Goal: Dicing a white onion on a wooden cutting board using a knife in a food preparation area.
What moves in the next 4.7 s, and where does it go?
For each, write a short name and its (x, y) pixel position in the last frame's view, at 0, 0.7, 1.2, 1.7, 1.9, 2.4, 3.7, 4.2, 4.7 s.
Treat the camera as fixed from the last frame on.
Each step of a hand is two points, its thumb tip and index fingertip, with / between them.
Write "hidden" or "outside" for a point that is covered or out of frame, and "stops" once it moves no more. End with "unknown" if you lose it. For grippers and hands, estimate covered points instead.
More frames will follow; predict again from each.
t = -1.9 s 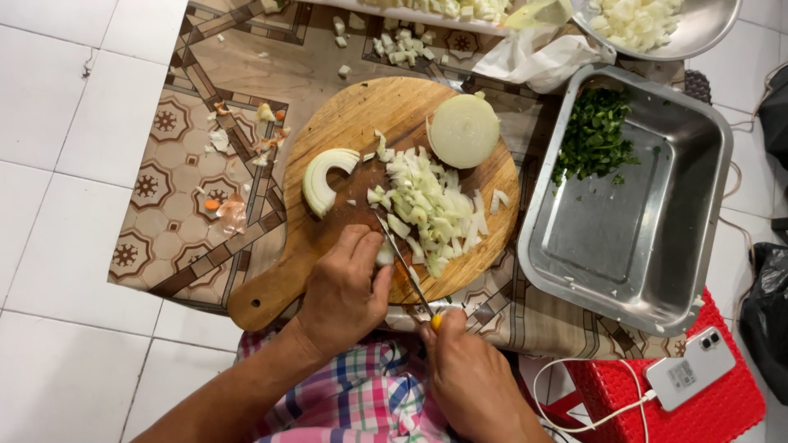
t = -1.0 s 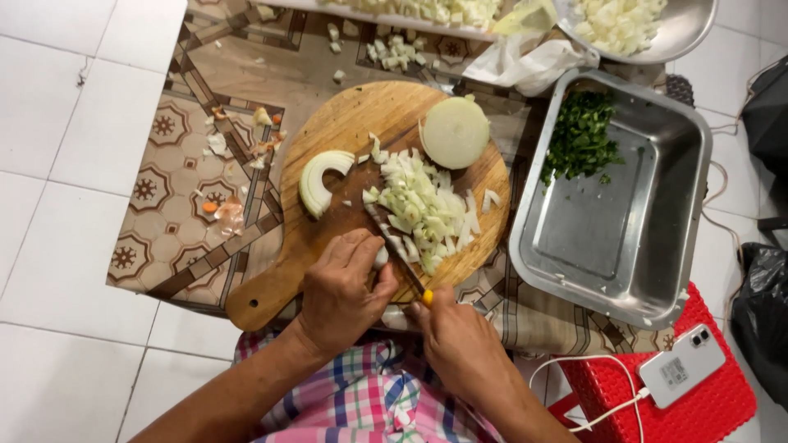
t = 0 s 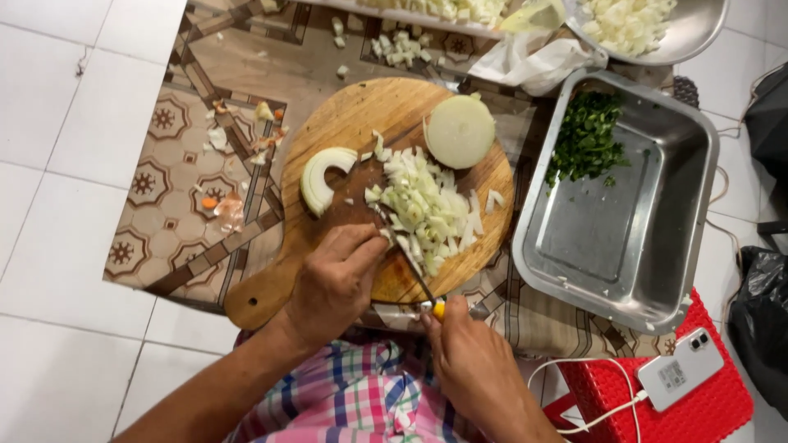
yellow-handled knife: (412, 266) (394, 256) (403, 266) (403, 263) (394, 254) (404, 267) (447, 232) (451, 221) (445, 247)
left hand: (379, 251)/(385, 237) (365, 246)/(380, 243) (359, 243)/(381, 238) (355, 244)/(376, 240) (374, 240)/(379, 240) (374, 243)/(377, 240) (420, 300)/(398, 285) (420, 226)/(416, 222) (410, 244)/(438, 201)
right hand: (423, 320)/(444, 329) (409, 308)/(428, 308) (412, 315)/(433, 324) (415, 318)/(437, 325) (407, 307)/(424, 322) (414, 322)/(434, 335) (459, 280)/(478, 309) (471, 281)/(485, 288) (471, 302)/(485, 304)

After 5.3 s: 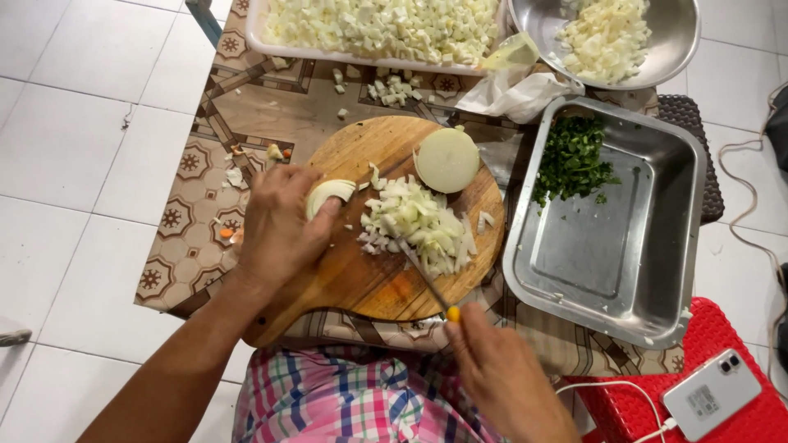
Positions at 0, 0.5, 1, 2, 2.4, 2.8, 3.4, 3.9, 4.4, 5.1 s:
yellow-handled knife: (422, 272) (411, 254) (401, 261) (416, 284) (415, 285) (408, 266) (422, 277) (418, 267) (423, 271) (399, 274)
C-shaped onion slice: (325, 196) (332, 222) (343, 261) (371, 248) (372, 246) (367, 248) (370, 244) (360, 246) (368, 251) (369, 249)
left hand: (333, 203)/(322, 178) (327, 215)/(324, 209) (358, 283)/(351, 217) (377, 266)/(379, 250) (376, 264)/(378, 250) (377, 263)/(380, 247) (372, 264)/(378, 261) (363, 268)/(360, 242) (380, 254)/(369, 235) (367, 245)/(364, 241)
right hand: (448, 330)/(457, 347) (426, 304)/(434, 318) (419, 318)/(432, 331) (438, 345)/(454, 349) (442, 349)/(452, 356) (421, 323)/(438, 333) (429, 328)/(451, 342) (430, 324)/(450, 331) (431, 329)/(448, 340) (418, 329)/(426, 339)

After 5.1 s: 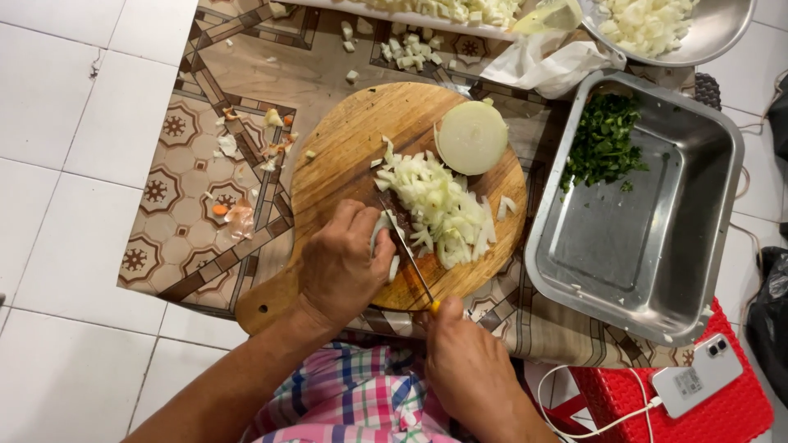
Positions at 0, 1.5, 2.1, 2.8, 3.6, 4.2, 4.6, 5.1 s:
yellow-handled knife: (412, 260) (400, 250) (407, 255) (412, 247) (417, 249) (400, 245) (407, 255) (416, 258)
C-shaped onion slice: (383, 233) (373, 241) (373, 237) (367, 240) stops
left hand: (382, 229)/(378, 224) (372, 236)/(372, 220) (378, 244)/(366, 217) (371, 238)/(370, 223) (387, 246)/(364, 216) (377, 246)/(372, 233) stops
right hand: (432, 320)/(439, 328) (419, 302)/(435, 310) (422, 315)/(444, 311) (426, 304)/(443, 314) (427, 311)/(444, 317) (428, 307)/(443, 300) (427, 313)/(447, 319) (429, 313)/(452, 319)

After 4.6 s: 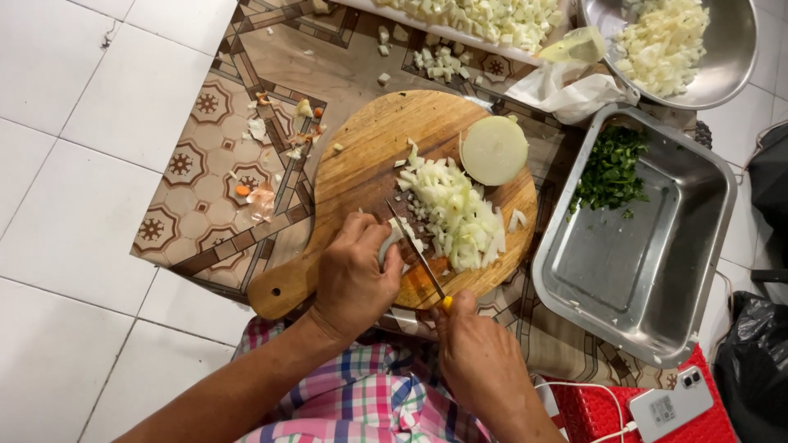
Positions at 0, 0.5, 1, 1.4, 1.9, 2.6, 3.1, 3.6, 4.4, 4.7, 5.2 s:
yellow-handled knife: (420, 256) (428, 259) (435, 258) (419, 259) (409, 257) (416, 259) (416, 258) (424, 260) (418, 262) (403, 251) (416, 264)
left hand: (391, 244)/(391, 234) (391, 244)/(391, 229) (394, 246)/(394, 236) (403, 270)/(395, 241) (401, 266)/(396, 235) (391, 244)/(390, 227) (390, 249)/(391, 232) (391, 247)/(391, 231) (389, 249)/(389, 232) (391, 246)/(392, 233) (389, 254)/(385, 229)
right hand: (434, 313)/(452, 321) (436, 313)/(456, 322) (442, 313)/(457, 324) (431, 313)/(452, 325) (430, 304)/(444, 310) (423, 318)/(444, 325) (428, 314)/(447, 324) (433, 316)/(451, 323) (428, 317)/(451, 326) (419, 306)/(439, 315) (431, 317)/(453, 328)

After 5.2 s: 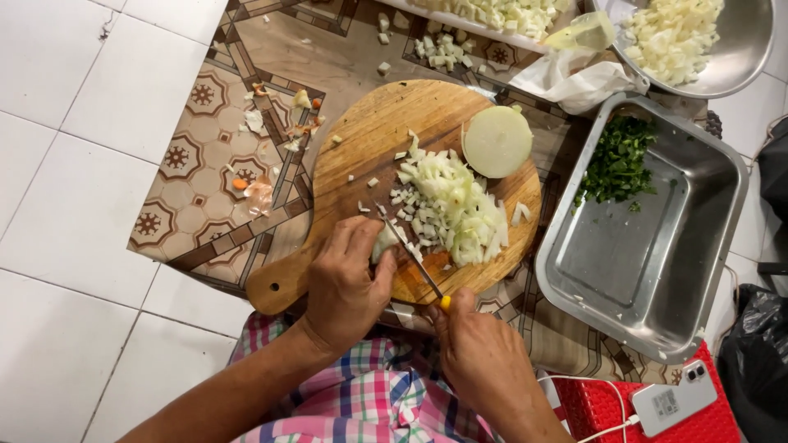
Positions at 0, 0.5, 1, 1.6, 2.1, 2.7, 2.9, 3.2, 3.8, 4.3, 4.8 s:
yellow-handled knife: (415, 258) (409, 259) (412, 259) (412, 263) (397, 253) (414, 265) (410, 267) (410, 263) (409, 253) (410, 263) (411, 266)
left hand: (387, 249)/(382, 224) (389, 244)/(386, 225) (383, 248)/(381, 233) (382, 251)/(379, 233) (386, 245)/(382, 239) (388, 262)/(382, 236) (388, 257)/(387, 240) (389, 254)/(393, 234) (396, 246)/(397, 234) (389, 248)/(393, 234) (390, 248)/(391, 237)
right hand: (431, 313)/(453, 324) (423, 309)/(444, 319) (428, 314)/(450, 320) (431, 317)/(454, 328) (418, 305)/(438, 317) (428, 321)/(448, 328) (423, 323)/(445, 332) (424, 314)/(437, 329) (418, 306)/(438, 317) (418, 312)/(438, 324) (418, 319)/(441, 335)

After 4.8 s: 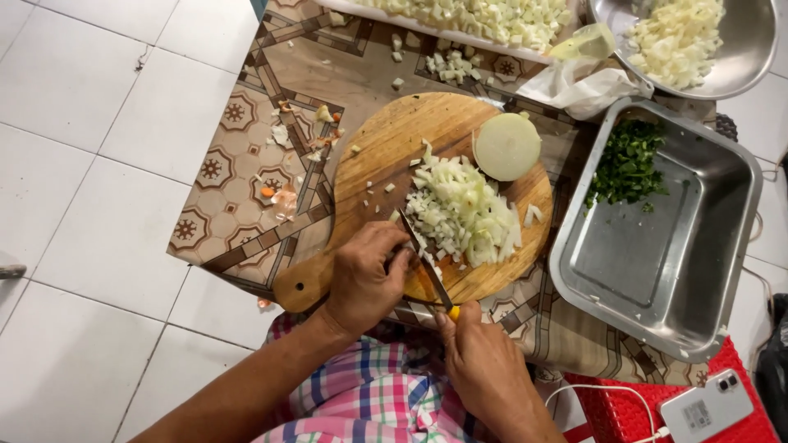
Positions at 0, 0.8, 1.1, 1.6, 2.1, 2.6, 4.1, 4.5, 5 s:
yellow-handled knife: (428, 267) (427, 263) (443, 260) (473, 249) (489, 237) (531, 209) (553, 237) (514, 246) (509, 226)
pile of diced onion: (463, 212) (463, 212) (463, 212) (463, 212) (463, 212) (463, 212) (482, 200) (475, 205) (477, 207)
left hand: (408, 249)/(409, 238) (406, 248)/(409, 238) (416, 246)/(415, 238) (307, 193)/(306, 185) (308, 184)/(307, 181) (387, 222)/(384, 186) (486, 248)/(499, 228) (460, 196)/(460, 191) (477, 156)/(510, 136)
right hand: (437, 317)/(460, 334) (434, 312)/(454, 331) (448, 310)/(469, 329) (479, 296)/(501, 322) (499, 290)/(511, 311) (538, 263)/(554, 296) (552, 292)/(554, 313) (513, 298)/(519, 314) (517, 286)/(527, 298)

